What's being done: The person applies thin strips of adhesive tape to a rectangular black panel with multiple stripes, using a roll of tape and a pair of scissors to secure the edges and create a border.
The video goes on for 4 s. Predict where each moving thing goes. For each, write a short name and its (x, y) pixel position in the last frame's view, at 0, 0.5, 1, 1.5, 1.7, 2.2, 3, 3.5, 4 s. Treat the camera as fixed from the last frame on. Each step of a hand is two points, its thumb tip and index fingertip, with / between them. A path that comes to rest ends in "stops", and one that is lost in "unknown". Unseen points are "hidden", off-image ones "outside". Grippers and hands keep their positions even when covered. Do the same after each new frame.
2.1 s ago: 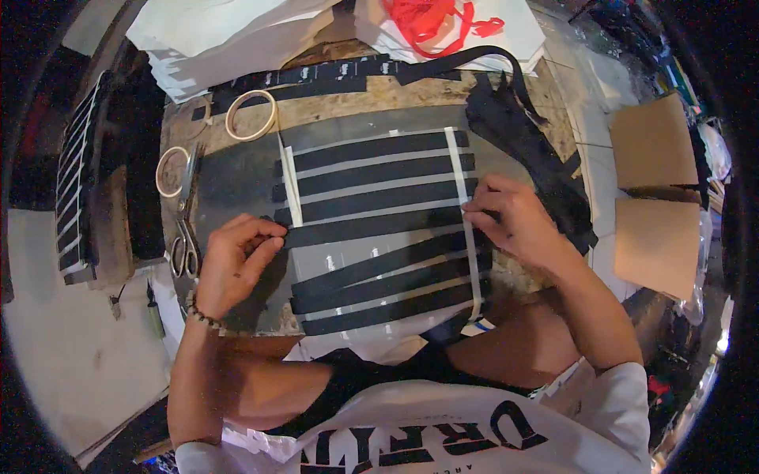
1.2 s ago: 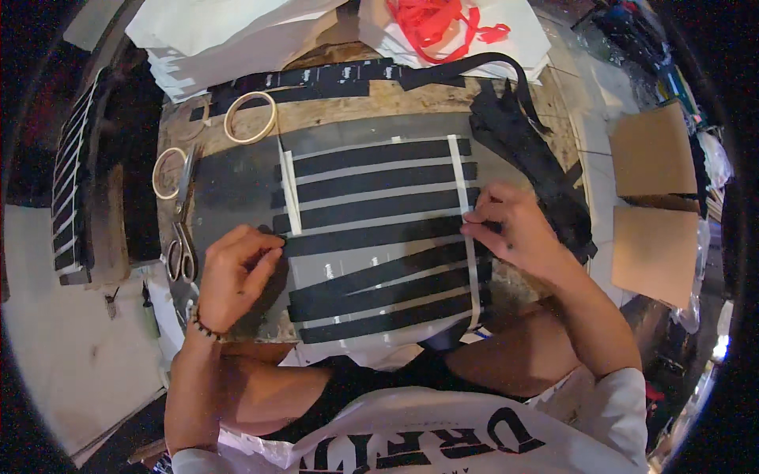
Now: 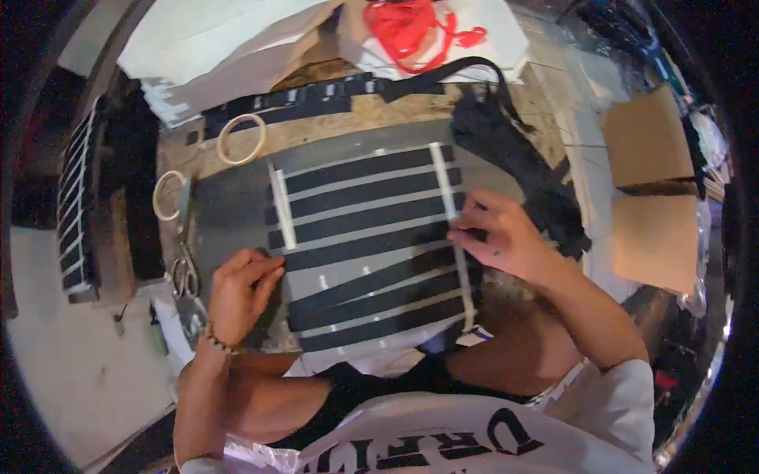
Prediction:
right hand: (458, 240)/(459, 227) (460, 238)/(463, 227) (460, 238)/(463, 227) (459, 237)/(464, 226) (460, 235)/(465, 225) (463, 235)/(465, 225) (459, 237)/(463, 225) (423, 263)/(396, 242) (432, 258)/(409, 237)

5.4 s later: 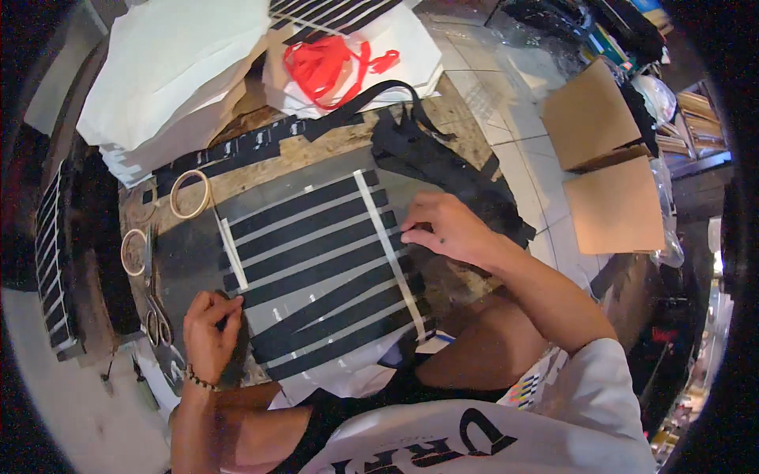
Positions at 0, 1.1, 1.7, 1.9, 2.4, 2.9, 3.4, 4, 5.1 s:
large roll of thin masking tape: (190, 194) (190, 194) (190, 194) (190, 194) (190, 194) (190, 194) (190, 194) (194, 193) (190, 290)
left hand: (236, 312)/(236, 301) (242, 311)/(239, 300) (241, 310)/(240, 302) (241, 309)/(240, 301) (243, 309)/(241, 301) (245, 310)/(242, 300) (243, 305)/(240, 300) (185, 197)/(166, 186) (176, 282)/(156, 265)
right hand: (407, 239)/(408, 229) (394, 256)/(387, 249) (394, 256)/(389, 249) (394, 256)/(389, 249) (394, 253)/(386, 246) (287, 306)/(268, 297) (288, 302)/(269, 293) (289, 304)/(266, 292) (290, 302)/(274, 297)

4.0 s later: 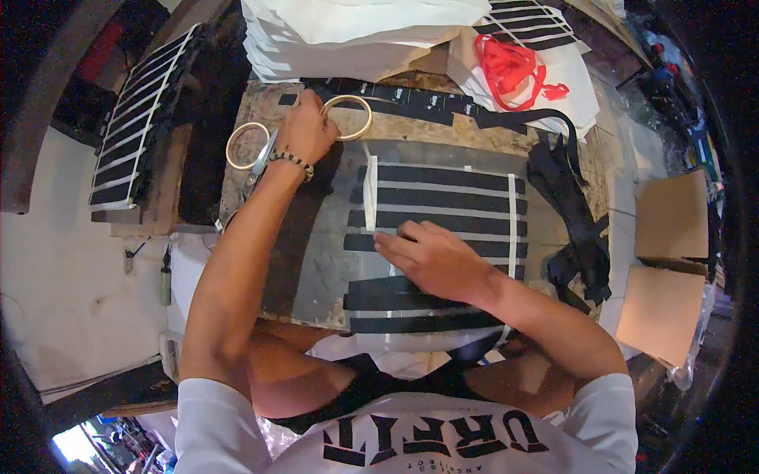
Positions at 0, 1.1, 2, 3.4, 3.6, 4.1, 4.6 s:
large roll of thin masking tape: (346, 117) (342, 204) (339, 200) (365, 155) (363, 149) stops
left hand: (330, 117)/(315, 98) (313, 190)/(297, 163) (315, 187)/(305, 161) (346, 146)/(344, 138) (346, 138)/(343, 127) stops
right hand: (403, 262)/(386, 242) (405, 261)/(390, 250) (412, 267)/(376, 253) (372, 245)/(377, 222) (376, 244)/(377, 224) (379, 290)/(380, 275) (392, 292)/(392, 277)

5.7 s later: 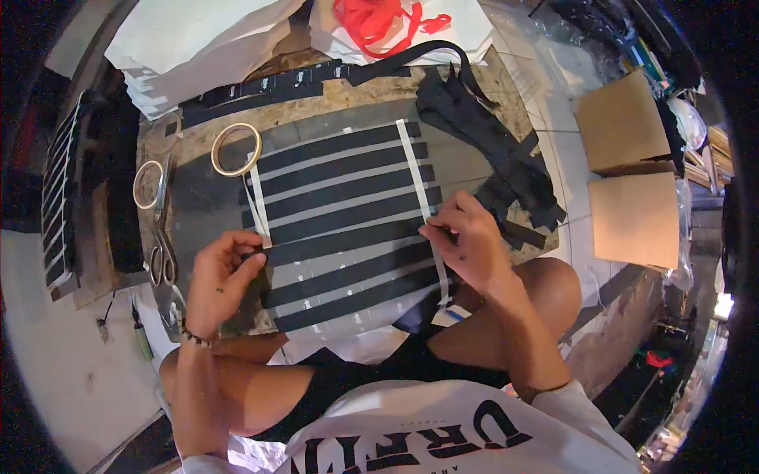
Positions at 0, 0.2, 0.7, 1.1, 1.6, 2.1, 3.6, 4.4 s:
left hand: (263, 258)/(260, 252) (261, 264)/(258, 259) (259, 268)/(256, 260) (261, 268)/(253, 262) (262, 266)/(252, 259) (261, 266)/(253, 258) (257, 266)/(245, 265) (254, 268)/(243, 265)
right hand: (429, 232)/(433, 222) (426, 230)/(430, 220) (431, 233)/(429, 220) (436, 230)/(432, 218) (436, 230)/(431, 219) (437, 229)/(431, 217) (437, 236)/(418, 223) (432, 251)/(403, 236)

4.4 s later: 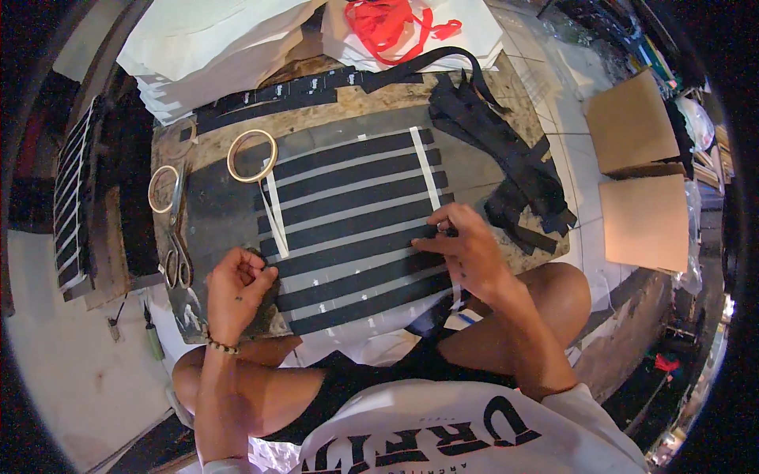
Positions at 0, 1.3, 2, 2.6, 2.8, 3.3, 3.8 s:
right hand: (444, 257)/(416, 241) (458, 255)/(424, 239) (453, 253)/(431, 235) (441, 244)/(420, 233) (381, 269)/(360, 256) (326, 283)/(307, 267) (328, 282)/(307, 269)

